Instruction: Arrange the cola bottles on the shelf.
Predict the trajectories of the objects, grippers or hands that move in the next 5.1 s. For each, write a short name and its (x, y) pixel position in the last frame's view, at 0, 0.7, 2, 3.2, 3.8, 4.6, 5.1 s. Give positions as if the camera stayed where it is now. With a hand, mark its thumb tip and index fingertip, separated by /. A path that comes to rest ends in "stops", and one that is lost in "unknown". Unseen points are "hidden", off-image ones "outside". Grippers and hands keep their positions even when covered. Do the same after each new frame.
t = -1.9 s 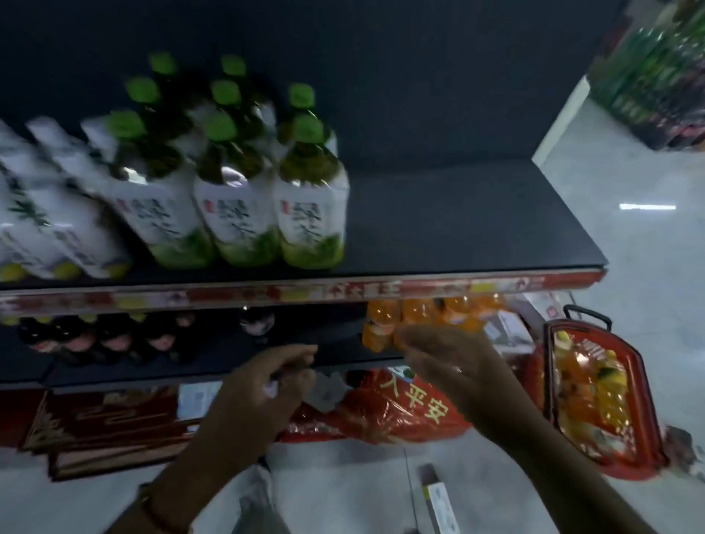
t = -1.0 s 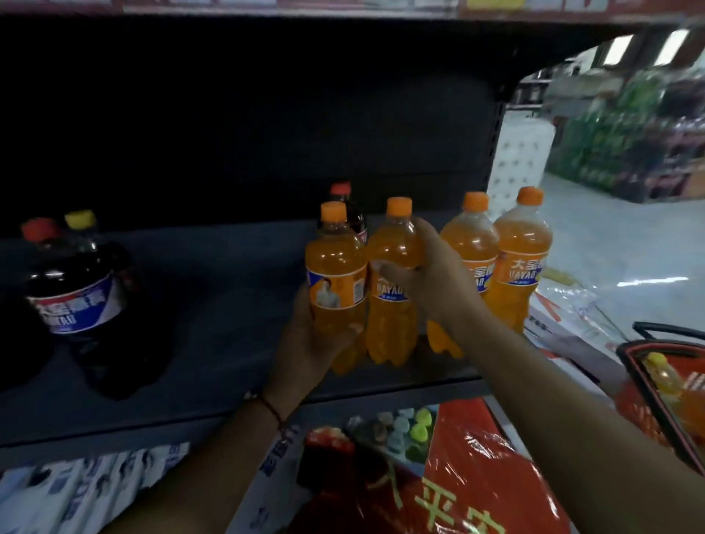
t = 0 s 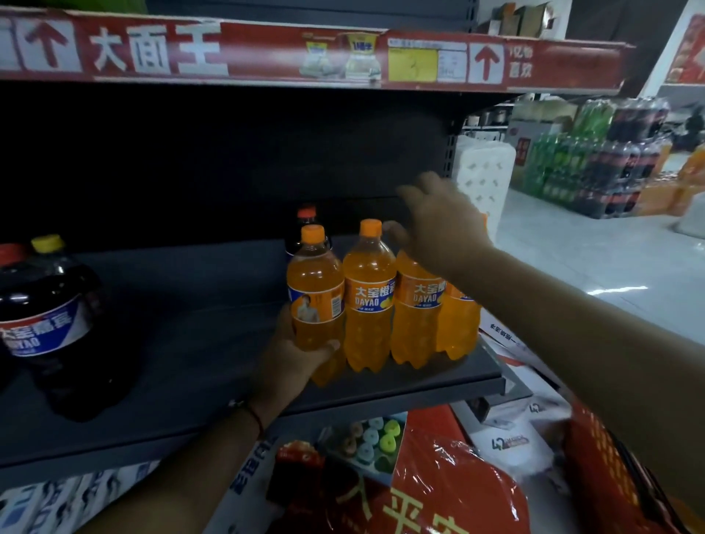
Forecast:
orange soda bottle: (316, 304) (309, 305) (316, 302) (298, 287) stops
large red-capped cola bottle: (46, 330) (46, 330) (46, 330) (60, 321) (128, 328) (181, 327) (175, 323)
large red-capped cola bottle: (302, 233) (302, 233) (302, 233) (260, 279) (180, 316) hidden hidden
left hand: (339, 343)/(311, 301) (330, 357)/(303, 310) (331, 357)/(324, 322) (106, 357)/(55, 327) (165, 366)/(122, 324) (214, 374)/(185, 324) unknown
right hand: (387, 224)/(401, 190) (355, 241)/(354, 208) (361, 239)/(371, 204) (248, 231)/(260, 230) (174, 259)/(191, 259) unknown

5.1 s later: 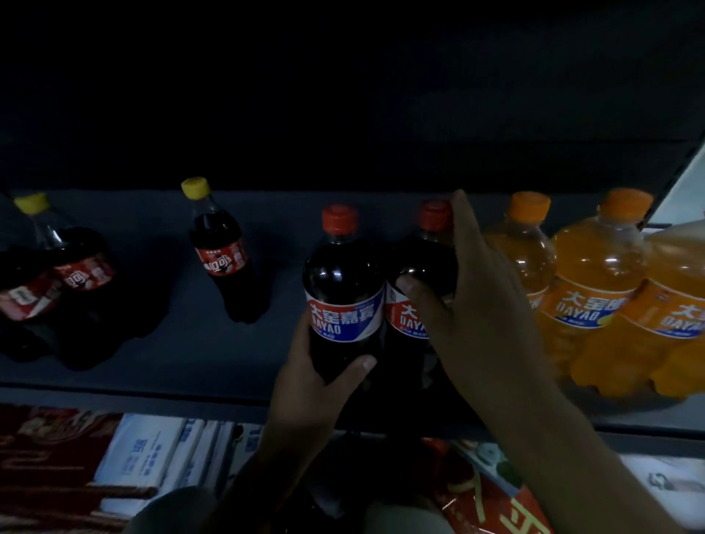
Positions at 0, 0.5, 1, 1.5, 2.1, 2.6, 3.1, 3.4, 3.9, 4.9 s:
large red-capped cola bottle: (334, 318) (331, 316) (322, 306) (256, 280) stops
large red-capped cola bottle: hidden (415, 308) (408, 307) (387, 298) stops
small yellow-capped cola bottle: (221, 255) (221, 255) (221, 255) (221, 255) (209, 256) (210, 308) (206, 314) (197, 309) (15, 314) (15, 314)
small yellow-capped cola bottle: (28, 297) (28, 297) (28, 297) (28, 297) (29, 293) (149, 313) (232, 302) (243, 297) (253, 299) (253, 299)
small yellow-capped cola bottle: (81, 270) (81, 270) (81, 270) (81, 270) (81, 270) (81, 270) (81, 270) (81, 270) (81, 270) (142, 307)
small yellow-capped cola bottle: hidden hidden hidden hidden outside outside outside outside outside (120, 295)

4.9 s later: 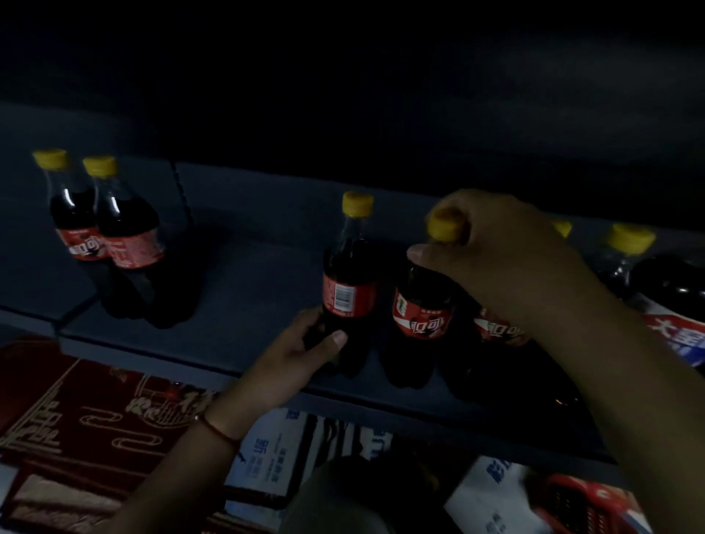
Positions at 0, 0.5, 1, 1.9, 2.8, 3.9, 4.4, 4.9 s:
small yellow-capped cola bottle: (423, 308) (442, 309) (439, 307) (434, 298) stops
small yellow-capped cola bottle: (349, 288) (366, 287) (370, 292) stops
small yellow-capped cola bottle: (132, 244) (132, 244) (132, 244) (132, 244) (298, 281) hidden (323, 275) (320, 269)
small yellow-capped cola bottle: (81, 238) (81, 238) (81, 238) (81, 238) (251, 272) hidden (255, 241) (268, 266)
left hand: (345, 334)/(346, 301) (363, 332)/(354, 295) (365, 354)/(367, 313) (76, 259)/(26, 249) (260, 315)/(254, 276) unknown
right hand: (405, 246)/(422, 226) (437, 236)/(444, 209) (440, 247)/(436, 218) (105, 236)/(137, 175) (296, 239)/(272, 223) unknown

